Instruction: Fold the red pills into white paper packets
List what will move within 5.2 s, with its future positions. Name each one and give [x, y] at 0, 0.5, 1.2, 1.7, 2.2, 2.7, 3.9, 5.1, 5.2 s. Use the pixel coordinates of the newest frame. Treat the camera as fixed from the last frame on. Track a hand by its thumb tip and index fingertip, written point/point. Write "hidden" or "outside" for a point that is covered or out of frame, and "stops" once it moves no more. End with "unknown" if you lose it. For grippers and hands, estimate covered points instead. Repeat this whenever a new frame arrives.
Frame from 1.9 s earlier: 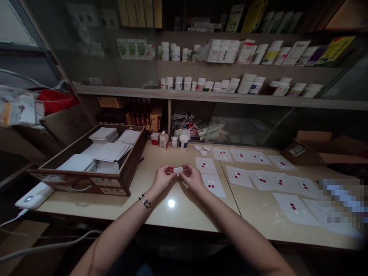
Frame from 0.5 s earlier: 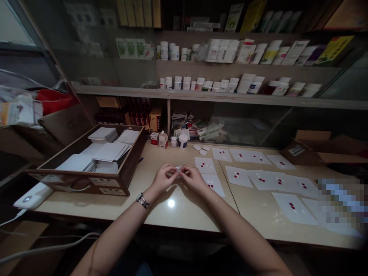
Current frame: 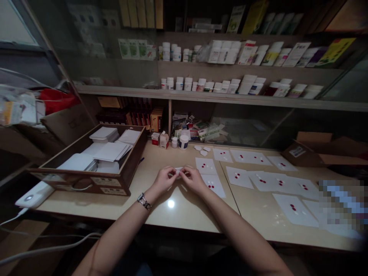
left hand: [180, 174]/[178, 176] [180, 173]/[176, 174] [177, 172]/[178, 172] [178, 175]/[182, 172] [178, 174]/[182, 171] [178, 176]/[183, 170] [178, 175]/[181, 176] stops
right hand: [180, 172]/[180, 176] [181, 174]/[178, 173] [180, 174]/[180, 175] [181, 174]/[181, 175] [179, 175]/[179, 175] [179, 176]/[182, 177] [181, 175]/[179, 175] [180, 171]/[181, 164] [179, 171]/[180, 168]

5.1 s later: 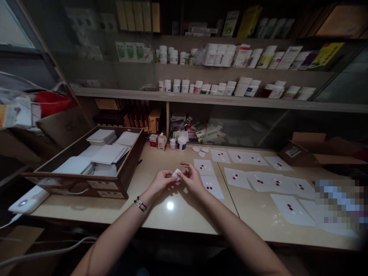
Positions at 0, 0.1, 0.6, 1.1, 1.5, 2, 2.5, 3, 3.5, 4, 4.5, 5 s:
small folded white paper packet: [177, 174] [176, 174] [177, 174] [177, 175] [178, 178] [176, 179] [177, 184] [177, 186] [177, 185] [183, 168] [190, 152] [193, 154]
left hand: [180, 177]/[178, 178] [180, 176]/[177, 178] [180, 175]/[178, 179] [181, 177]/[178, 180] [181, 179]/[177, 181] [177, 175]/[172, 180] [174, 180]/[173, 179] [176, 194]/[180, 182] [176, 192]/[179, 180] [167, 165]/[171, 160] [171, 169]/[175, 166] [203, 205]/[205, 194]
right hand: [178, 173]/[179, 166] [177, 173]/[178, 170] [178, 174]/[180, 176] [179, 172]/[180, 177] [178, 174]/[180, 176] [179, 174]/[180, 177] [181, 179]/[180, 180] [182, 189]/[176, 182] [179, 193]/[177, 184] [185, 172]/[185, 171] [194, 156]/[192, 156] [221, 194]/[218, 192]

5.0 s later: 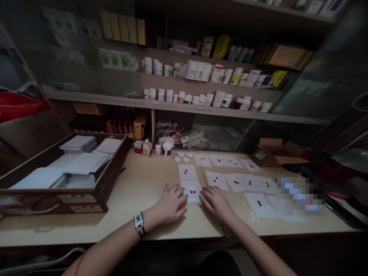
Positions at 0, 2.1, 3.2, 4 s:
white paper sheet with red pills: [191, 192] [157, 209] [154, 203] [156, 201]
left hand: [185, 209]/[188, 198] [158, 222]/[152, 218] [151, 215]/[156, 214] [151, 208]/[152, 212]
right hand: [203, 197]/[200, 195] [166, 219]/[164, 216] [164, 216]/[154, 203] [165, 203]/[165, 205]

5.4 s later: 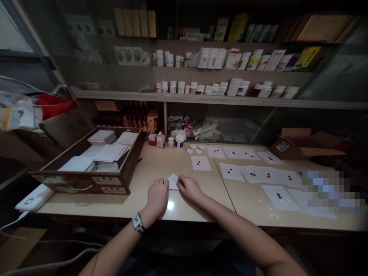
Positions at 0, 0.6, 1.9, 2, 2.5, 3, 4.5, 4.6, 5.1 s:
white paper sheet with red pills: [173, 182] [172, 182] [174, 189] [175, 189] [176, 189] [178, 185] stops
left hand: [166, 186]/[167, 187] [174, 194]/[173, 183] [174, 198]/[175, 186] [175, 198]/[175, 186] [175, 187]/[175, 184] [174, 188]/[177, 185] [177, 197]/[179, 187] [177, 197]/[179, 187] [176, 194]/[179, 188]
right hand: [179, 183]/[178, 184] [178, 181]/[178, 183] [177, 200]/[176, 187] [178, 202]/[177, 188] [180, 202]/[178, 190] [184, 196]/[185, 194] [180, 195]/[181, 197] [179, 194]/[179, 196] [180, 193]/[178, 193]

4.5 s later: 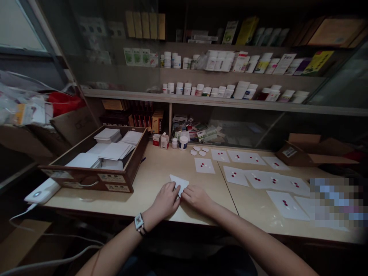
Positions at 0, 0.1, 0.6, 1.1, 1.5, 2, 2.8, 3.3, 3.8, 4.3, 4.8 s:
left hand: [179, 198]/[182, 188] [180, 199]/[182, 188] [179, 195]/[181, 189] [179, 190]/[180, 191] [178, 190]/[179, 191] [177, 194]/[179, 196] [175, 188]/[177, 178] [173, 193]/[180, 190] [177, 192]/[180, 193] [178, 195]/[182, 191] [178, 186]/[181, 185]
right hand: [183, 196]/[184, 198] [181, 196]/[182, 198] [182, 194]/[181, 194] [181, 190]/[180, 191] [181, 187]/[181, 189] [182, 192]/[181, 194] [180, 187]/[181, 190] [180, 186]/[181, 188] [183, 197]/[181, 195] [183, 198]/[181, 197] [181, 179]/[181, 175]

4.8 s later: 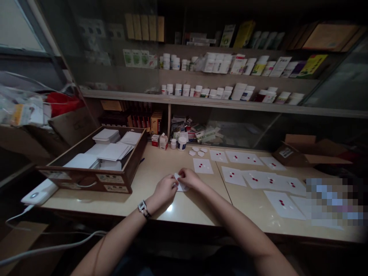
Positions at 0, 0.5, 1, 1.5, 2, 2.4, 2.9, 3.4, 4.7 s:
white paper sheet with red pills: [180, 183] [179, 181] [176, 169] [178, 167] [178, 171] [179, 170] [181, 173] [180, 177] [179, 179]
left hand: [176, 186]/[180, 185] [176, 187]/[170, 164] [177, 171]/[175, 169] [178, 170]/[178, 172] [179, 172]/[177, 174] [180, 172]/[178, 173] [182, 173]/[179, 178] [181, 172]/[181, 176] [181, 174]/[178, 180]
right hand: [180, 179]/[179, 176] [179, 181]/[177, 172] [181, 171]/[180, 167] [179, 173]/[179, 174] [180, 173]/[181, 174] [183, 169]/[183, 165] [179, 169]/[179, 170] [181, 173]/[179, 175] [180, 176]/[180, 177]

